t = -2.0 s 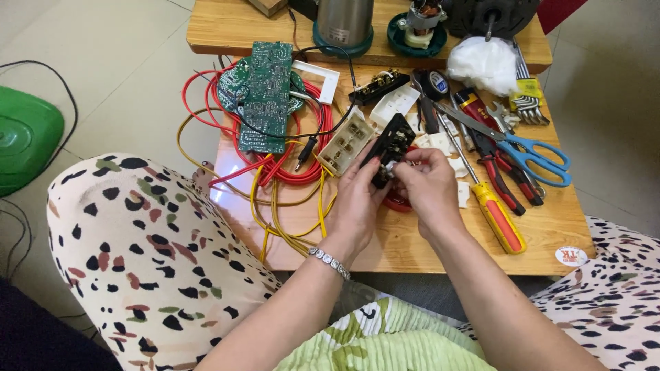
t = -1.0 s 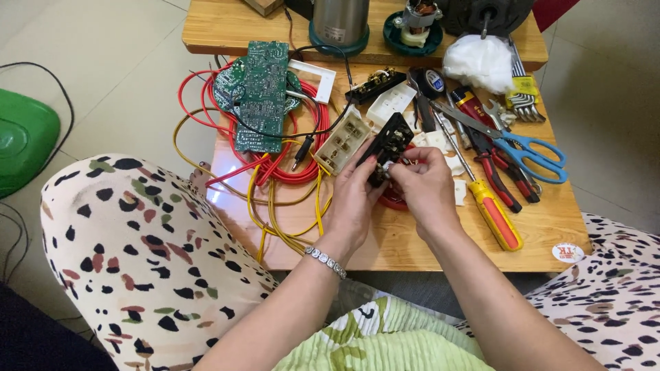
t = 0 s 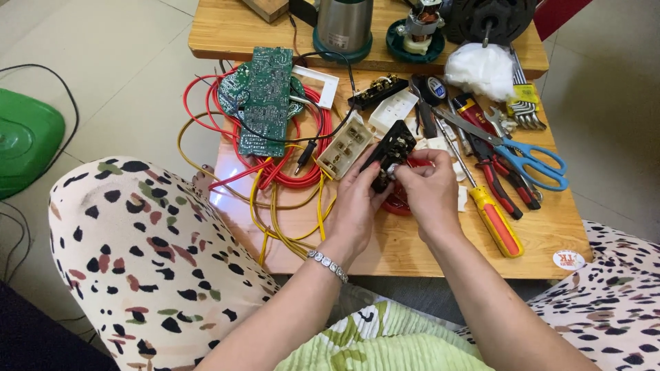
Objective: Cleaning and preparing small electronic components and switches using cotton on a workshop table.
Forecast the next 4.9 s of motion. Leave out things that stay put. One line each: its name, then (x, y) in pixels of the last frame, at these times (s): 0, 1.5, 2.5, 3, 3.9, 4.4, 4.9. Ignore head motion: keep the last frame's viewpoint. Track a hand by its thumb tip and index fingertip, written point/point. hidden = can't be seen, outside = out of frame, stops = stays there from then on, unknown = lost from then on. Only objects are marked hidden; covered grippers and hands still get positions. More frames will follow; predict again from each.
black switch socket panel: (391, 151) (387, 134) (384, 130) (392, 131) (401, 130) (397, 139) (396, 145)
small cotton wad: (393, 169) (401, 146) (392, 148) (390, 150) (399, 146) (396, 151) (394, 154)
left hand: (376, 163)/(376, 143) (373, 152)/(373, 139) (380, 150)/(376, 135) (385, 154)/(390, 145) (389, 161)/(394, 149) (388, 167)/(392, 158) (387, 164)/(390, 163)
right hand: (400, 172)/(415, 156) (409, 150)/(427, 140) (398, 153)/(399, 143) (395, 161)/(395, 155) (405, 151)/(406, 148) (402, 158)/(402, 154) (398, 161)/(399, 157)

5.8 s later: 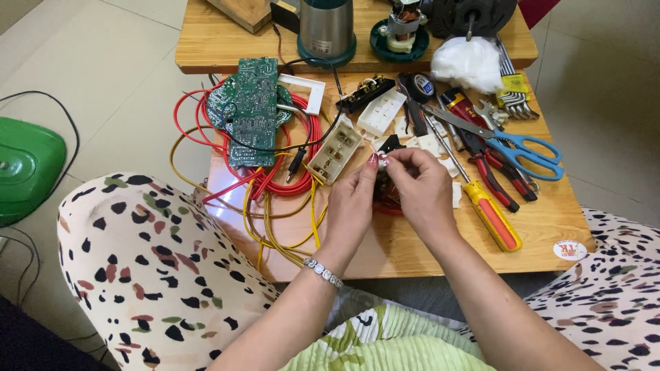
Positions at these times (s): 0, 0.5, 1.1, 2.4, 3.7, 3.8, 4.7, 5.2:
black switch socket panel: (387, 153) (388, 150) (373, 143) (379, 146) (375, 144) (374, 144) (369, 134) (355, 141)
small cotton wad: (382, 161) (376, 162) (371, 162) (379, 160) (378, 161) (379, 161) (401, 152) (396, 158)
left hand: (374, 162)/(381, 166) (367, 157)/(382, 174) (365, 155)/(376, 160) (366, 163)/(377, 166) (357, 158)/(366, 152) (357, 157)/(364, 150) (353, 147)/(356, 139) (370, 151)/(342, 141)
right hand: (388, 167)/(388, 163) (382, 168)/(384, 165) (378, 167)/(381, 162) (382, 171)/(386, 166) (385, 169)/(383, 162) (387, 170)/(384, 162) (404, 156)/(406, 148) (400, 162)/(401, 158)

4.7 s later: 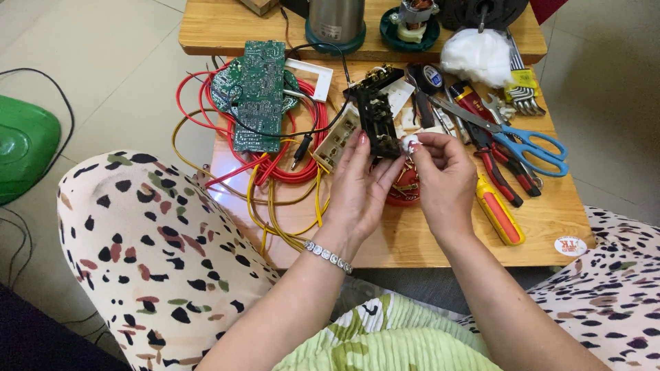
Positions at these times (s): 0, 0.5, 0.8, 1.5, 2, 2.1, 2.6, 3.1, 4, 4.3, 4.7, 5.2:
black switch socket panel: (377, 124) (363, 130) (362, 134) (362, 129) (359, 123) (358, 124) (360, 123) (362, 123) (364, 123) (363, 127) stops
small cotton wad: (409, 143) (403, 149) (396, 152) (400, 147) (389, 149) (385, 149) (385, 149) (397, 148) (398, 151) (394, 151) (386, 157) (389, 160)
left hand: (361, 137)/(364, 128) (379, 140)/(348, 131) (375, 142)/(351, 135) (367, 136)/(359, 127) (367, 138)/(354, 135) (366, 139)/(357, 133) (365, 138)/(364, 130) (363, 134)/(365, 125) (363, 135)/(364, 126) (363, 139)/(365, 131) (366, 143)/(363, 134) (370, 147)/(366, 134)
right hand: (412, 148)/(415, 139) (408, 153)/(409, 149) (405, 155)/(403, 151) (405, 151)/(403, 144) (393, 155)/(392, 148) (391, 155)/(389, 147) (391, 155)/(388, 148) (403, 155)/(403, 146) (407, 156)/(404, 148) (400, 157)/(397, 150) (393, 162)/(389, 155) (396, 165)/(393, 159)

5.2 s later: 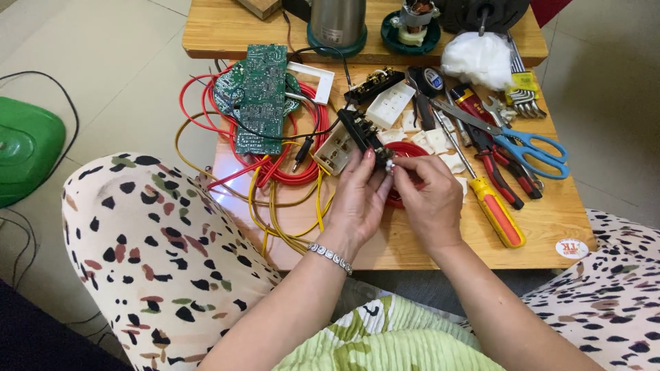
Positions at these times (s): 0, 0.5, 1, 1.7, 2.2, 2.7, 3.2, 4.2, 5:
small cotton wad: (390, 165) (386, 165) (385, 166) (389, 167) (383, 165) (386, 166) (403, 147) (395, 154) (388, 153)
right hand: (396, 170)/(394, 164) (394, 170)/(391, 163) (392, 172)/(389, 165) (396, 173)/(394, 166) (388, 168)/(386, 161) (394, 171)/(392, 163) (410, 148)/(409, 140) (399, 155)/(398, 151) (391, 154)/(393, 148)

